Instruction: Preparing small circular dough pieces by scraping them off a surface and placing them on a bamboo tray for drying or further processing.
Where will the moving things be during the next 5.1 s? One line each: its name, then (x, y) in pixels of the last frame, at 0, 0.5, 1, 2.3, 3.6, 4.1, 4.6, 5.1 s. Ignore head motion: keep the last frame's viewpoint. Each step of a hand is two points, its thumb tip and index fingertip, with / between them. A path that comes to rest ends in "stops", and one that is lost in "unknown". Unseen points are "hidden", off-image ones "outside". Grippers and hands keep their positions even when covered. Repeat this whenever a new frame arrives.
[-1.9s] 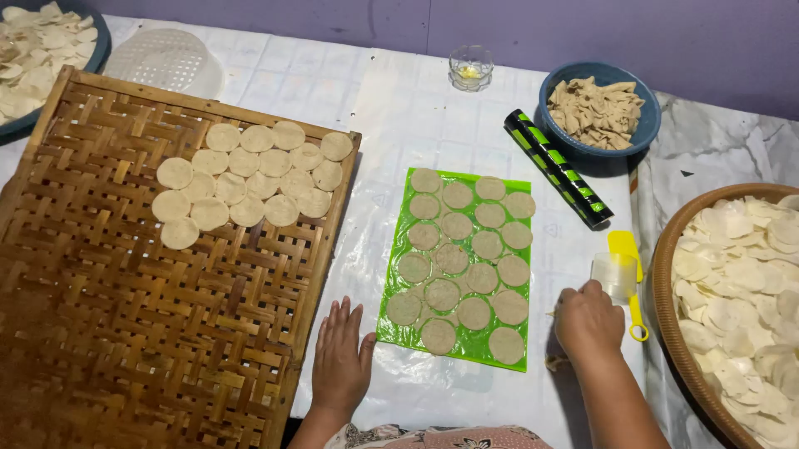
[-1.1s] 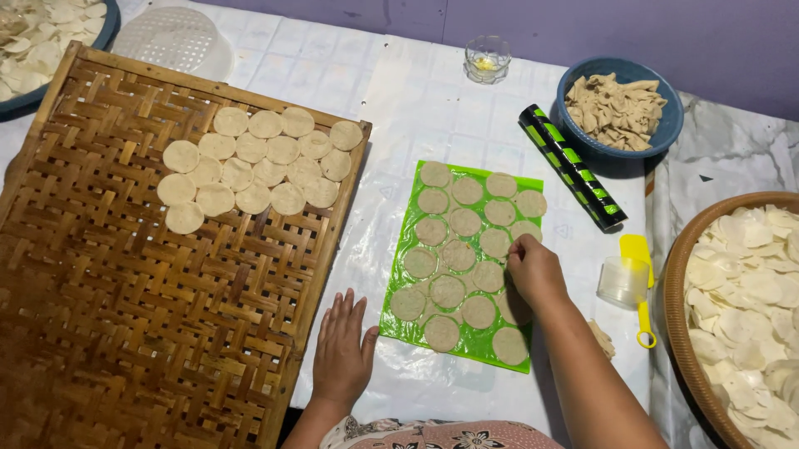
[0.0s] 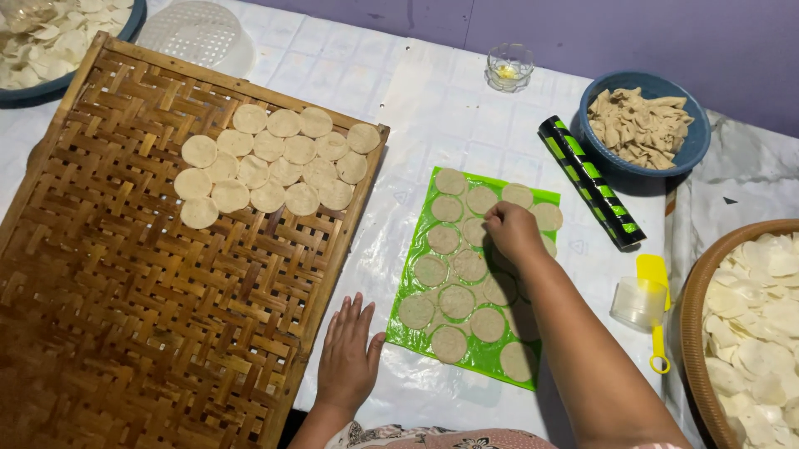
small clump of dough scraps: hidden hidden (539, 288) (539, 288) (539, 288) (539, 288) (537, 289) (535, 273)
right hand: (489, 224)/(489, 223) (460, 229)/(471, 231) (459, 257)/(465, 248) (441, 278)/(447, 278) (457, 352)/(460, 341) (588, 380)/(606, 352) (550, 310)/(562, 292) (535, 272)/(542, 269)

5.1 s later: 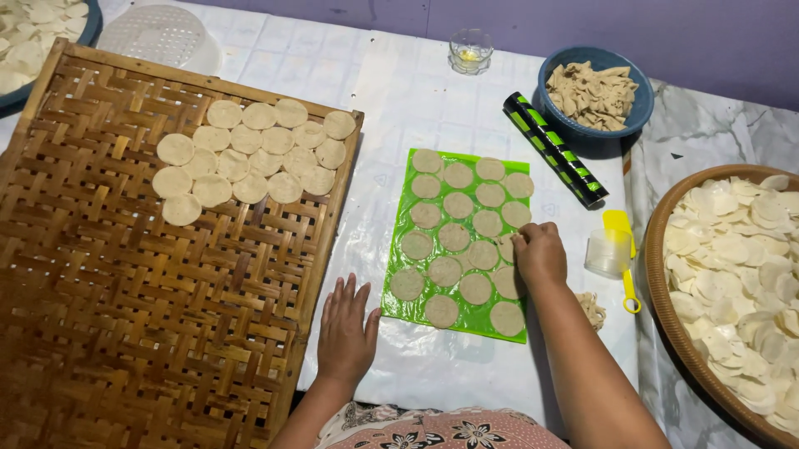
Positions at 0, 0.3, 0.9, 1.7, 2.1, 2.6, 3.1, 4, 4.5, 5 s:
right hand: (516, 238)/(522, 235) (496, 240)/(500, 237) (503, 265)/(510, 269) (464, 259)/(469, 254) (458, 275)/(454, 278) (425, 267)/(431, 262) (437, 251)/(433, 243) (550, 294)/(549, 290) (497, 244)/(500, 243) (580, 287)/(574, 284)

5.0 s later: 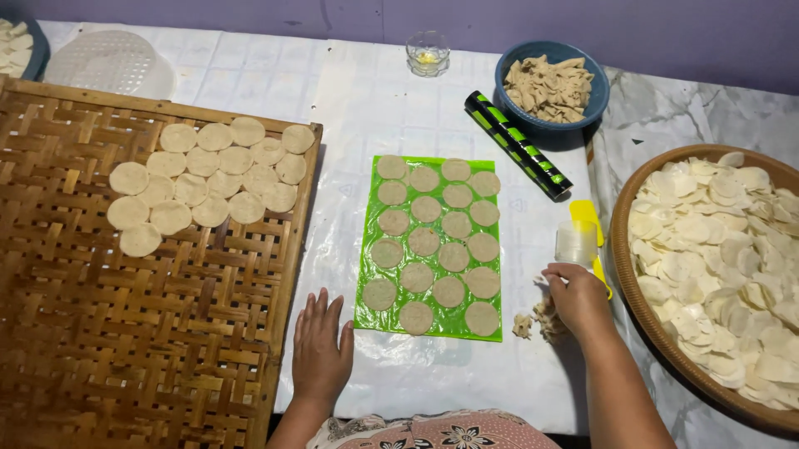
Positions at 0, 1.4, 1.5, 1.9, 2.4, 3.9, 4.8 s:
yellow plastic spatula: (589, 234) (443, 255) (442, 248) (512, 250) (535, 295) (520, 338) (570, 355)
left hand: (349, 326)/(339, 300) (350, 323)/(338, 298) (349, 324)/(338, 299) (349, 324)/(338, 299) (349, 323)/(338, 296) (397, 317)/(410, 308) (486, 305)/(490, 297)
right hand: (553, 280)/(548, 276) (469, 280)/(472, 270) (470, 278)/(475, 274) (532, 287)/(540, 285) (562, 334)/(564, 311) (551, 378)/(544, 350) (561, 375)/(556, 358)

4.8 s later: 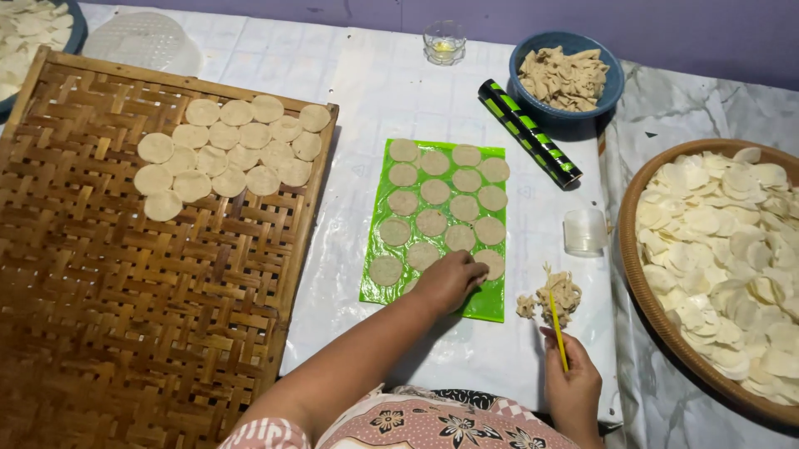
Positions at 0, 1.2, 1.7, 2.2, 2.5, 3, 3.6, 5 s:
yellow plastic spatula: (557, 329) hidden hidden (533, 269) (498, 297) (487, 291) (421, 287) (442, 270)
round dough piece: hidden (130, 113) (172, 110) (168, 119) stops
round dough piece: (491, 264) (491, 264) (491, 264) (491, 264) (491, 264) (491, 264) (407, 274) (121, 164)
left hand: (480, 281)/(484, 274) (140, 117)/(139, 108) (158, 101)/(162, 97) (144, 95)/(134, 79) (195, 117)/(184, 99) (336, 204)/(338, 184) (375, 256)/(381, 257) (117, 167)/(93, 144)

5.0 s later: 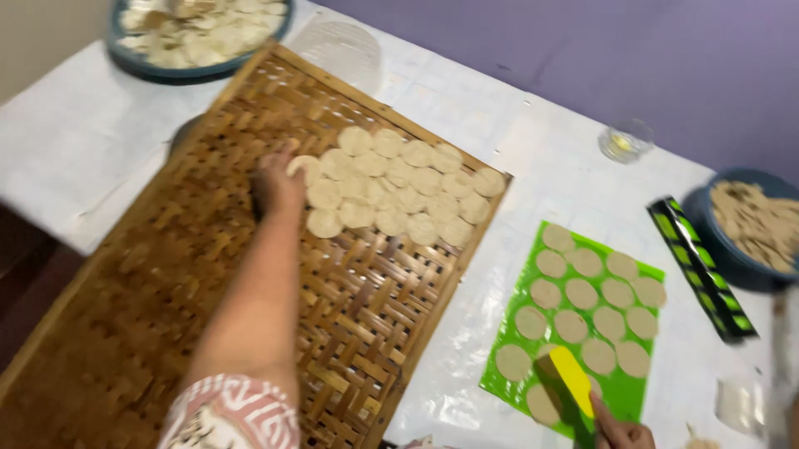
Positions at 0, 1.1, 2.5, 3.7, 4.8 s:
yellow plastic spatula: (576, 382) (656, 387) (540, 348) (633, 392) hidden
round dough piece: (632, 359) (641, 353) (301, 200) (309, 195) (309, 195)
round dough piece: (598, 355) (598, 355) (598, 355) (598, 355) (305, 174)
left hand: (301, 172)/(292, 147) (518, 295)/(514, 270) (289, 199)/(291, 192) (467, 286)/(460, 258) (317, 187)/(315, 176)
right hand: (603, 436)/(593, 404) (668, 436)/(666, 406) (553, 386)/(561, 363) (651, 431)/(648, 409) unknown

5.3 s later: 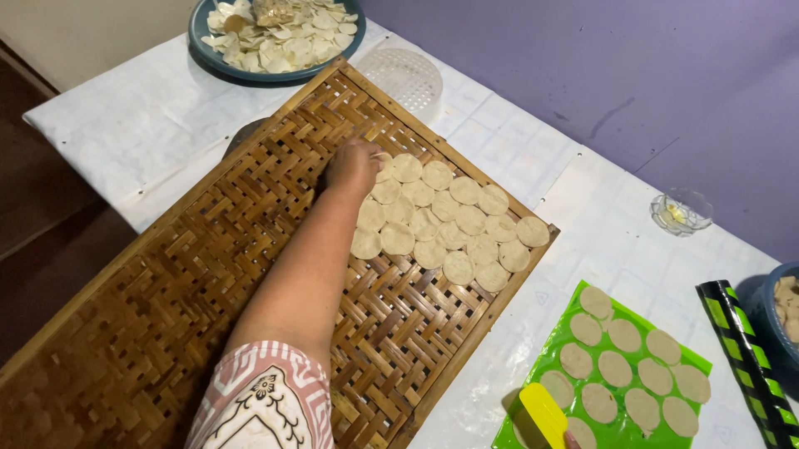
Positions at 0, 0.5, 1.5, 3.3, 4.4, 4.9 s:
yellow plastic spatula: hidden (566, 436) outside (569, 427) outside (566, 430)
round dough piece: (679, 415) (679, 415) (689, 423) (345, 160) (330, 168) (330, 168)
round dough piece: (642, 409) (642, 409) (642, 409) (642, 409) (632, 412) (527, 393)
left hand: (382, 167)/(383, 158) (373, 168)/(365, 140) (538, 379)/(538, 344) (331, 151)/(328, 147) (477, 372)/(479, 337) (515, 384)/(521, 387)

